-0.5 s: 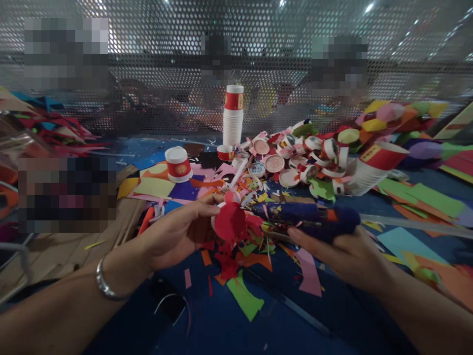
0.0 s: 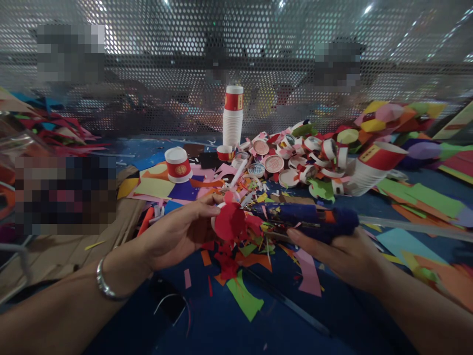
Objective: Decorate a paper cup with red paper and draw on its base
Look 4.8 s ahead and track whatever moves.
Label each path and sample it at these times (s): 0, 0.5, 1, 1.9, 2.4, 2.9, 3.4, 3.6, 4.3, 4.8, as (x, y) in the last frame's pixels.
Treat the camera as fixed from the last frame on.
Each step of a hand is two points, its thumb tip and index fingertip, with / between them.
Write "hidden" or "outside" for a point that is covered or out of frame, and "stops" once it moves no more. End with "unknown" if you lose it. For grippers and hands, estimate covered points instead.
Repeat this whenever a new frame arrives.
paper cup base covered with red paper: (229, 223) (228, 219) (223, 211) (225, 212) (224, 212) (224, 212) (222, 209) (224, 215) (235, 231) (237, 234)
blue hot glue gun: (306, 218) (309, 222) (308, 226) (301, 228) (303, 231) (301, 229) (324, 230) (325, 231) (315, 240) (314, 242)
left hand: (224, 212)/(229, 201) (222, 214)/(227, 202) (216, 204)/(221, 200) (218, 205)/(224, 198) (216, 208)/(222, 199) (216, 208)/(221, 197) (211, 202)/(222, 198) (215, 204)/(226, 206) (229, 214)/(239, 215) (233, 215)/(241, 213)
right hand: (291, 229)/(280, 225) (289, 231)/(288, 239) (288, 234)/(285, 239) (289, 241)/(285, 246) (295, 238)/(285, 238) (287, 238)/(285, 236) (292, 231)/(287, 230) (293, 233)/(290, 236) (287, 243)/(292, 251) (287, 245)/(291, 251)

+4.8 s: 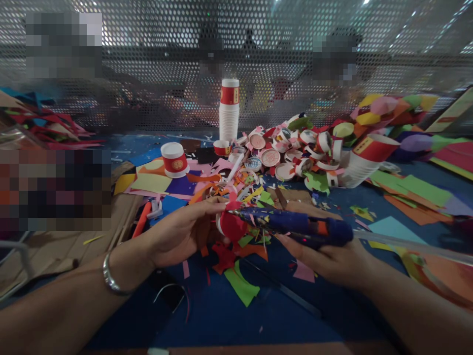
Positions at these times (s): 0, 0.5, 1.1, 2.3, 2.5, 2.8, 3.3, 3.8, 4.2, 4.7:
paper cup base covered with red paper: (232, 225) (232, 225) (232, 225) (210, 194) (209, 191) (209, 192) (212, 195) (210, 195) (209, 193) (211, 200)
blue hot glue gun: (303, 226) (303, 226) (304, 227) (329, 198) (327, 202) (330, 209) (321, 222) stops
left hand: (229, 207)/(237, 205) (228, 207)/(234, 208) (230, 207)/(236, 206) (201, 186)/(213, 188) (197, 184)/(208, 185) (200, 184)/(211, 185) (202, 188)/(213, 187) (200, 186)/(209, 190) (201, 185)/(213, 187) (203, 193)/(210, 193)
right hand: (281, 235)/(284, 240) (283, 234)/(294, 244) (284, 234)/(295, 244) (299, 195)/(321, 217) (300, 199)/(317, 216) (306, 203)/(312, 216) (320, 206)/(335, 213) (239, 246)/(239, 248) (231, 246)/(226, 237) (237, 219)/(238, 223)

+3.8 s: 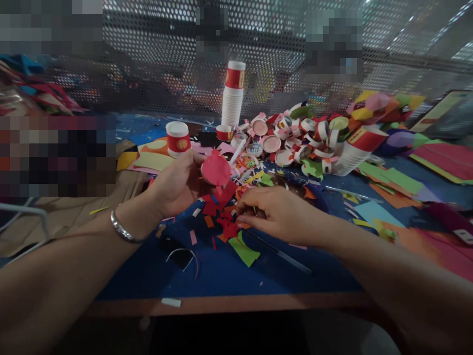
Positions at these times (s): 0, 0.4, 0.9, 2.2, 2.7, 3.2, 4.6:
paper cup base covered with red paper: (216, 170) (215, 168) (217, 175) (236, 196) (235, 196) (235, 195) (220, 171)
left hand: (207, 161)/(216, 164) (207, 161)/(220, 162) (209, 168)/(216, 167) (232, 193)/(238, 183) (231, 193)/(237, 181) (229, 191)/(234, 182) (209, 165)/(216, 161)
right hand: (241, 217)/(241, 219) (232, 219)/(228, 212) (242, 191)/(241, 196) (247, 180)/(247, 187) (248, 181)/(246, 184) (250, 176)/(253, 192) (239, 199)/(238, 204)

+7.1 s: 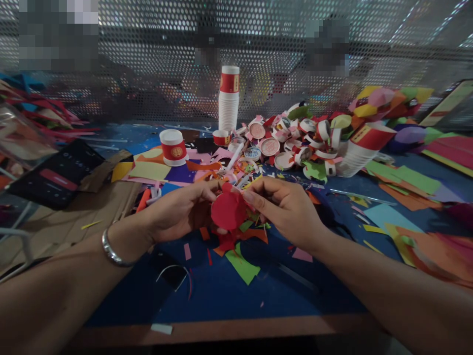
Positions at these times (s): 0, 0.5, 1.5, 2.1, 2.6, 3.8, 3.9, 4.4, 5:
paper cup base covered with red paper: (228, 210) (226, 205) (233, 201) (225, 189) (209, 177) (214, 182) (215, 184) (210, 179) (211, 179)
left hand: (220, 204)/(230, 191) (217, 193)/(225, 189) (235, 215)/(241, 187) (227, 206)/(225, 166) (197, 169)/(211, 164) (203, 175)/(213, 175) (204, 176)/(212, 176) (200, 172)/(211, 168) (200, 172)/(210, 169)
right hand: (242, 194)/(251, 207) (247, 187)/(252, 204) (259, 175)/(262, 199) (254, 179)/(261, 202) (229, 233)/(226, 231) (223, 234)/(223, 231) (220, 237)/(220, 234) (219, 233)/(219, 233) (218, 232)/(218, 234)

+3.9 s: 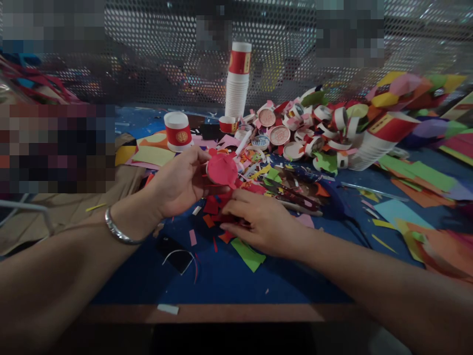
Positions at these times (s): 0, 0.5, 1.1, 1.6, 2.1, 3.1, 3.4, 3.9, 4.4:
paper cup base covered with red paper: (222, 170) (216, 164) (217, 164) (217, 168) (216, 166) (217, 164) (217, 166) (225, 180) (230, 188)
left hand: (210, 161)/(218, 162) (205, 157)/(218, 153) (206, 157)/(217, 153) (206, 159)/(212, 158) (205, 157)/(218, 154) (207, 155)/(218, 155) (207, 157)/(214, 157) (217, 172)/(220, 172) (228, 177)/(231, 179)
right hand: (225, 224)/(224, 222) (224, 220)/(223, 220) (223, 220)/(222, 222) (235, 204)/(235, 208) (241, 211)/(238, 213) (235, 225)/(233, 224) (236, 219)/(234, 221) (250, 191)/(251, 194) (246, 195)/(250, 194)

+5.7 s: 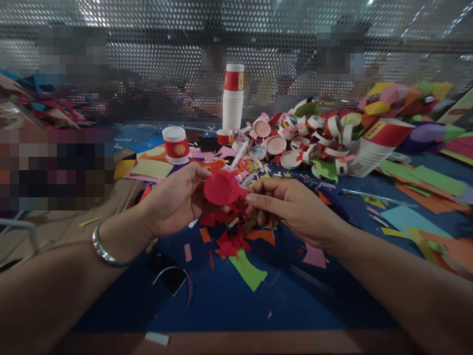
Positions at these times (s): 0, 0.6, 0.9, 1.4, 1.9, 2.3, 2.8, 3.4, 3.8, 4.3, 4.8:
paper cup base covered with red paper: (221, 187) (217, 185) (216, 187) (218, 189) (218, 189) (208, 175) (214, 174) (214, 174) (219, 187) stops
left hand: (213, 176)/(227, 180) (236, 191)/(227, 179) (237, 191)/(227, 176) (240, 192)/(226, 181) (236, 191)/(225, 176) (226, 180)/(215, 170) (224, 184)/(220, 169) (221, 178)/(220, 166) (222, 186)/(223, 170) stops
right hand: (242, 196)/(250, 206) (239, 201)/(249, 211) (237, 206)/(248, 211) (235, 210)/(244, 210) (238, 209)/(247, 212) (252, 207)/(251, 207) (248, 233)/(244, 232) (248, 223)/(254, 224) (251, 220)/(254, 221) (257, 239)/(253, 240) (254, 244)/(252, 247)

